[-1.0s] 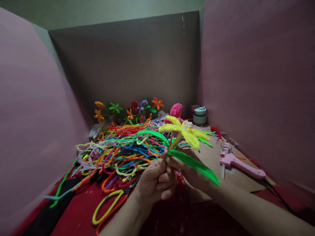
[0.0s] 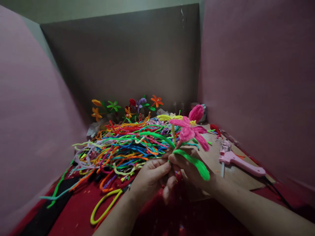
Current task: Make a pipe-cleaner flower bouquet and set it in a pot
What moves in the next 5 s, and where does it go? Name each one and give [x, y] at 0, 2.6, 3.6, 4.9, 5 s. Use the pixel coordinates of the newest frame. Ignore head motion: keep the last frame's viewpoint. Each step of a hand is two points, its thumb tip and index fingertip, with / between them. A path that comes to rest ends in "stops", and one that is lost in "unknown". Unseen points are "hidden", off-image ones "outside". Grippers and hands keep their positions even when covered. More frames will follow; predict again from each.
pink and yellow pipe-cleaner bouquet: [181, 138] [166, 122] [172, 128] [179, 137] [180, 137]
left hand: [174, 168]/[177, 177] [167, 150]/[168, 156] [172, 154]/[174, 164] [178, 159]/[179, 165] [178, 160]/[179, 165]

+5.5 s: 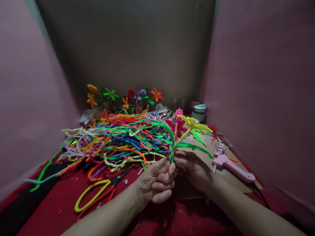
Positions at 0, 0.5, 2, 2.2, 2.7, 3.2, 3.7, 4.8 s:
yellow and red handled scissors: [104, 189] [104, 189] [104, 189] [104, 189] [107, 191] [119, 201] [161, 186] [160, 179]
left hand: [170, 163]/[171, 173] [174, 157]/[179, 167] [172, 155]/[175, 161] [156, 160]/[156, 166] [103, 197]/[108, 187] [126, 208]/[127, 191] [167, 194]/[171, 192] [168, 186]/[173, 179]
right hand: [174, 161]/[176, 164] [177, 155]/[175, 159] [177, 151]/[177, 156] [178, 153]/[179, 158] [178, 153]/[178, 159] [178, 153]/[179, 158] [181, 151]/[180, 157] [180, 151]/[182, 159]

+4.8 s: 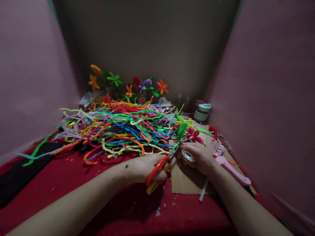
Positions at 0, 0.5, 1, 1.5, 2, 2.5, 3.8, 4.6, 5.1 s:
pink and yellow pipe-cleaner bouquet: [186, 132] [186, 132] [185, 132] [186, 133] [181, 123] [172, 115] [176, 129] stops
yellow and red handled scissors: [160, 170] [141, 179] [126, 173] stops
small roll of green tape: [188, 156] [188, 156] [188, 156] [188, 156] [189, 159] [195, 156] [193, 163] [197, 163] [198, 164]
left hand: [165, 179]/[171, 172] [142, 190]/[143, 190] unknown
right hand: [181, 146]/[181, 155] [182, 146]/[177, 150] [181, 146]/[176, 150] [182, 147]/[177, 151] [182, 151]/[175, 154] [190, 148]/[180, 151] [184, 167]/[195, 130] [187, 172]/[206, 134] [186, 172]/[208, 137]

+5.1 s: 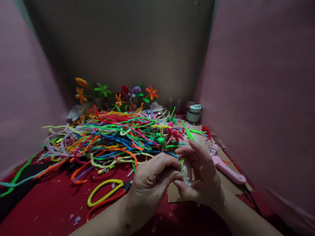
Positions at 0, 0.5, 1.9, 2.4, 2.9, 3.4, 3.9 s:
pink and yellow pipe-cleaner bouquet: [166, 136] [166, 136] [166, 136] [166, 136] [165, 136] [168, 128] [154, 119]
small roll of green tape: [186, 172] [183, 165] [181, 162] [186, 163] [186, 170] [186, 177] [186, 177]
left hand: [180, 171]/[183, 171] [176, 164]/[174, 164] [172, 159]/[169, 169] [164, 154]/[161, 160] [162, 153]/[162, 159] [168, 149]/[168, 153] [157, 140]/[156, 142]
right hand: [176, 181]/[192, 143] [174, 173]/[193, 140] [173, 169]/[186, 135] [177, 168]/[175, 151] [173, 179]/[176, 170] [178, 161]/[172, 156] [155, 149]/[154, 150]

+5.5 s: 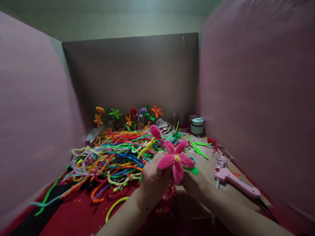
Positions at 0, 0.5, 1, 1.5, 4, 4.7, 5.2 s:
pink and yellow pipe-cleaner bouquet: [171, 158] [176, 141] [174, 144] [172, 149] [178, 145] [171, 145] [172, 145]
left hand: [169, 163]/[175, 161] [145, 148]/[148, 144] [162, 151]/[160, 152] [166, 158]/[168, 156] [181, 167]/[184, 171] [179, 166]/[179, 170] [179, 166]/[180, 170]
right hand: [171, 160]/[173, 174] [175, 157]/[177, 164] [175, 157]/[176, 168] [173, 162]/[175, 171] [177, 159]/[177, 167] [176, 161]/[176, 163] [176, 160]/[177, 161]

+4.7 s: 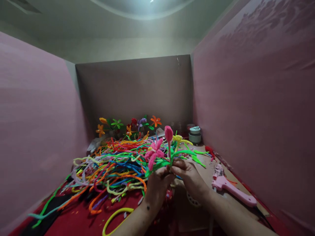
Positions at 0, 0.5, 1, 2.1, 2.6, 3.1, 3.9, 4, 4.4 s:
pink and yellow pipe-cleaner bouquet: [167, 153] [168, 153] [167, 156] [171, 151] [172, 152] [158, 150] [170, 151] stops
left hand: [176, 174]/[175, 178] [175, 174]/[176, 178] [174, 177]/[174, 187] [173, 174]/[172, 179] [173, 174]/[173, 181] [167, 167]/[167, 175] [176, 177]/[176, 180] [176, 177]/[176, 178] [171, 168]/[169, 166]
right hand: [171, 169]/[172, 171] [172, 167]/[173, 169] [170, 167]/[171, 171] [174, 165]/[172, 169] [172, 167]/[173, 173] [171, 168]/[174, 175] [172, 163]/[170, 163] [173, 163]/[170, 163] [173, 166]/[173, 170]

